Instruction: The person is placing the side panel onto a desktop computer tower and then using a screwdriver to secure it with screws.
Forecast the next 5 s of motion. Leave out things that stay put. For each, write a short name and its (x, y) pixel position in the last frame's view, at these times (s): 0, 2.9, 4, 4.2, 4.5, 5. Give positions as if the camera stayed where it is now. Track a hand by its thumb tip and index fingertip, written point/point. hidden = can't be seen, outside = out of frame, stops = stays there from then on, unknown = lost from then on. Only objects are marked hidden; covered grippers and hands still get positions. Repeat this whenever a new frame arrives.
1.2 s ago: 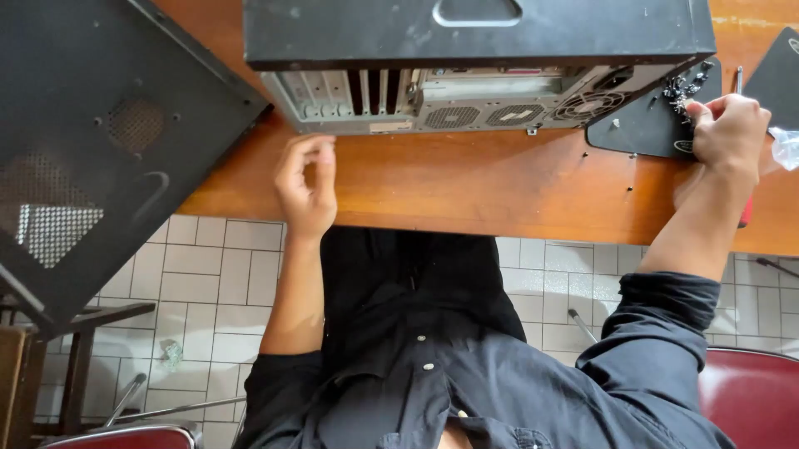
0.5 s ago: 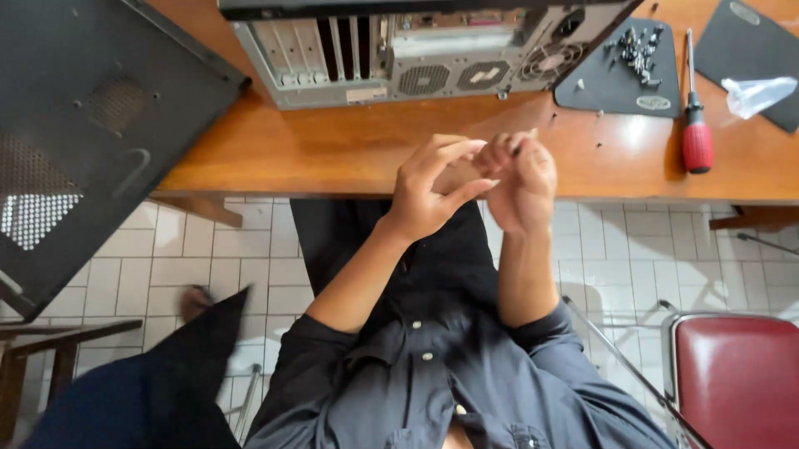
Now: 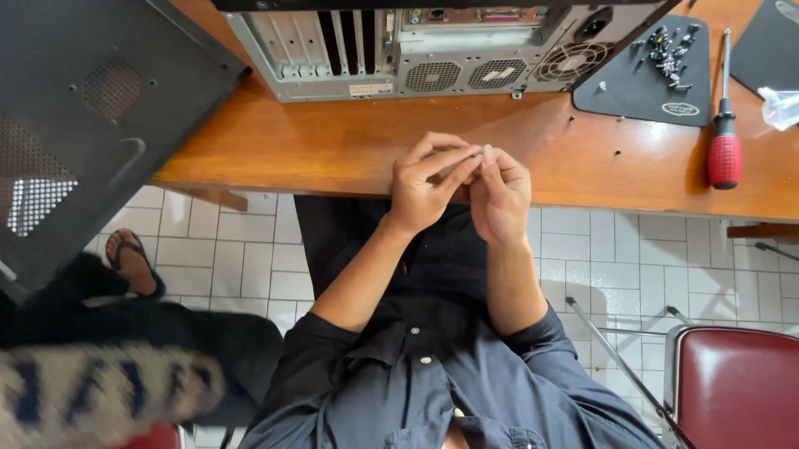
left hand: (478, 158)/(479, 146) (457, 124)/(451, 124) (455, 124)/(449, 126) (452, 128)/(446, 127) stops

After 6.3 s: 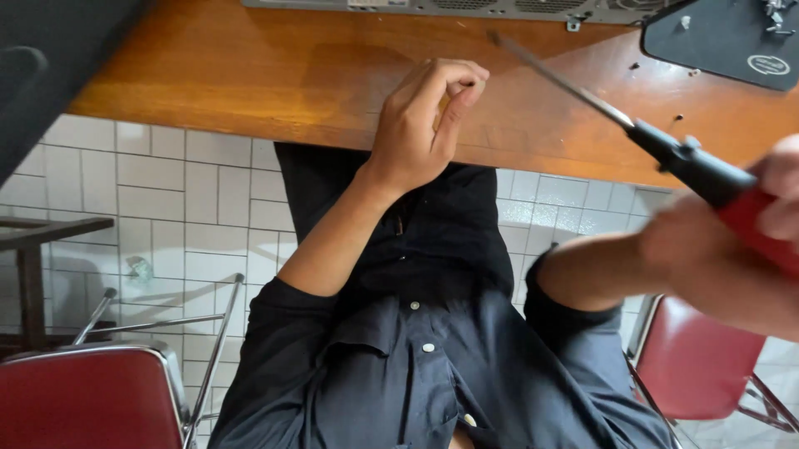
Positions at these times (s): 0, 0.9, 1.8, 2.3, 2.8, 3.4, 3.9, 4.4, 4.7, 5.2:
red-handled screwdriver: (687, 160) (601, 127) (609, 232) (591, 225) (553, 217) (581, 227) (572, 213) (656, 195) outside outside
small black screw: hidden (509, 43) (407, 45) (412, 40) (397, 1) hidden hidden hidden (464, 86) (470, 89)
left hand: (473, 89)/(476, 90) (509, 54)/(506, 52) (405, 53)/(417, 48) (405, 46)/(423, 45) (393, 15)/(414, 9) (613, 29)/(624, 33) (625, 30)/(636, 31) (470, 83)/(467, 74) (477, 93)/(474, 65) outside
right hand: outside/(793, 268) (705, 303)/(645, 278) outside/(715, 387) (779, 406)/(697, 366) (666, 338)/(607, 259) (564, 279)/(545, 247) (545, 257)/(541, 232) (630, 229)/(649, 210) outside (786, 154)/(791, 150)

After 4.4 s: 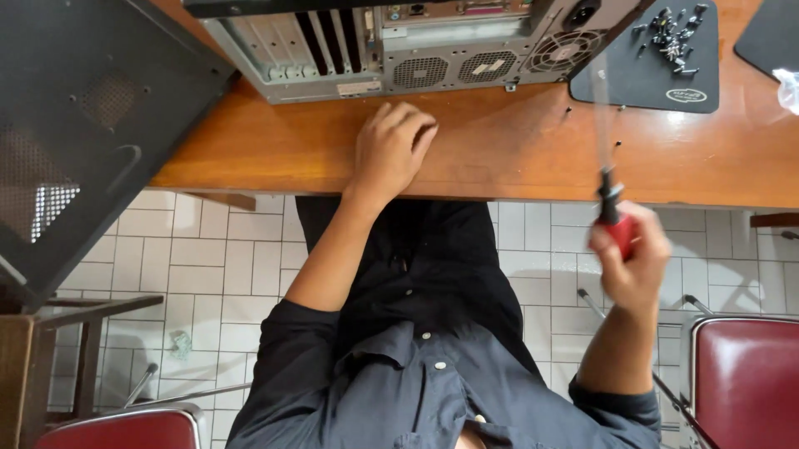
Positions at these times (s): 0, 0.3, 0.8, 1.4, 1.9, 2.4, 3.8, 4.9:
red-handled screwdriver: (608, 193) (773, 122) (747, 117) (725, 144) (631, 145) (632, 146) (442, 232) (731, 14)
left hand: (437, 127)/(434, 121) (443, 132)/(437, 113) (373, 54)/(414, 15) (386, 58)/(415, 17) (392, 65)/(416, 19) (405, 76)/(413, 21) (440, 249)/(436, 224) (323, 18)/outside
right hand: (598, 229)/(611, 210) (739, 156)/(757, 158) (716, 149)/(721, 145) (686, 163)/(688, 166) (602, 170)/(610, 167) (605, 170)/(608, 170) (461, 232)/(484, 227) (666, 12)/(633, 1)

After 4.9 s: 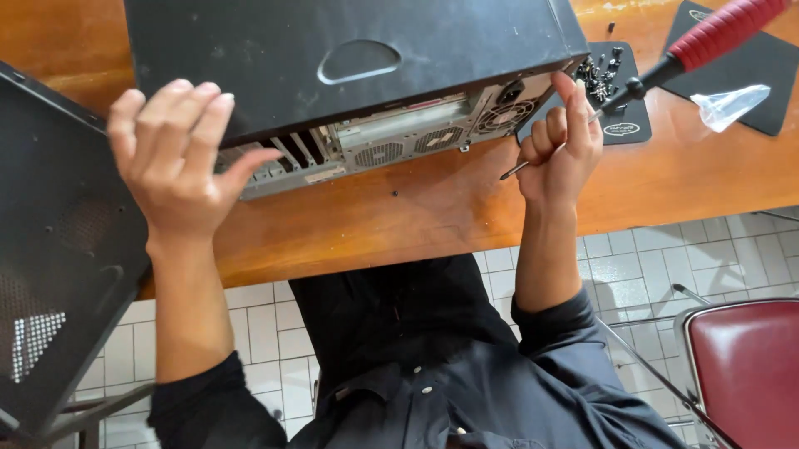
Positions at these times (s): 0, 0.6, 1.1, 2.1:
red-handled screwdriver: (637, 87) (641, 91) (679, 70) (643, 33)
black side panel with recessed handle: (350, 52) (355, 52) (353, 54) (367, 79)
left hand: (280, 151)/(224, 99) (343, 128)/(292, 60) (435, 116)/(396, 57) (446, 112)/(401, 55)
right hand: (583, 90)/(554, 80) (597, 93)/(559, 98) (682, 48)/(647, 30) (631, 30)/(605, 41)

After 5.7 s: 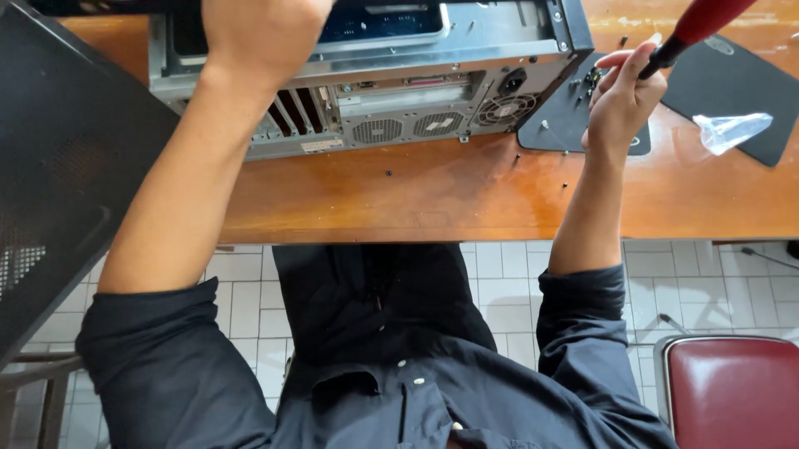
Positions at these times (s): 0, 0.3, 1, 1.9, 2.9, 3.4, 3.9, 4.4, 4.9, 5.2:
red-handled screwdriver: (662, 57) (663, 61) (661, 61) (539, 249) (519, 225) (541, 221) (562, 227) (579, 223) (550, 217) (565, 224)
black side panel with recessed handle: hidden (323, 10) (311, 15) (299, 20) stops
right hand: (651, 47)/(601, 71) (653, 52)/(600, 74) (651, 50)/(597, 72) (534, 178)/(532, 150) (509, 280)/(499, 279) (532, 278)/(567, 249) (566, 288)/(592, 264) (578, 261)/(613, 251) (565, 247)/(520, 256) (548, 248)/(568, 240)

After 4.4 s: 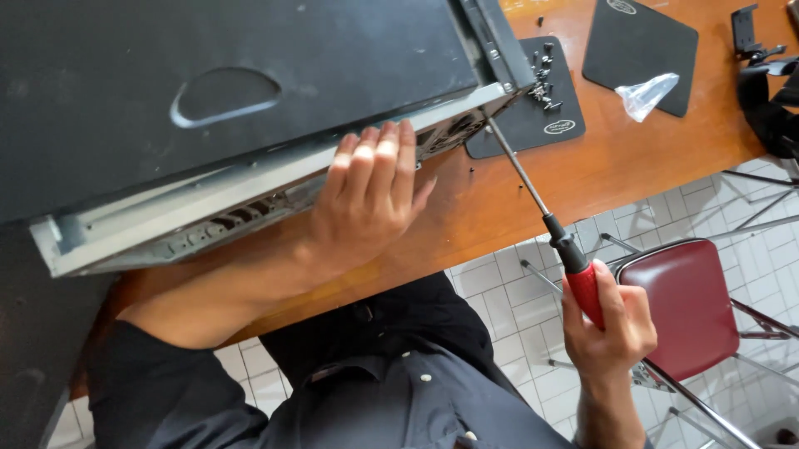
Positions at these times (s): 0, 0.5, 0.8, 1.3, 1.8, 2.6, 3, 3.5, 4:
red-handled screwdriver: (562, 241) (538, 247) (546, 238) (537, 250) (534, 241) (531, 251) (523, 255) (521, 254) (528, 253)
left hand: (437, 178)/(408, 127) (439, 182)/(405, 123) (393, 161)/(401, 124) (448, 182)/(421, 124) (465, 205)/(447, 156) (547, 195)/(527, 225) (541, 214)/(524, 240) (538, 216)/(524, 234) (539, 203)/(519, 223)
right hand: (568, 276)/(600, 266) (560, 278)/(519, 290) (537, 266)/(551, 251) (558, 281)/(526, 277) (526, 270)/(542, 251) (543, 332)/(544, 295) (554, 335)/(507, 300) (537, 329)/(500, 292) (538, 330)/(513, 293)

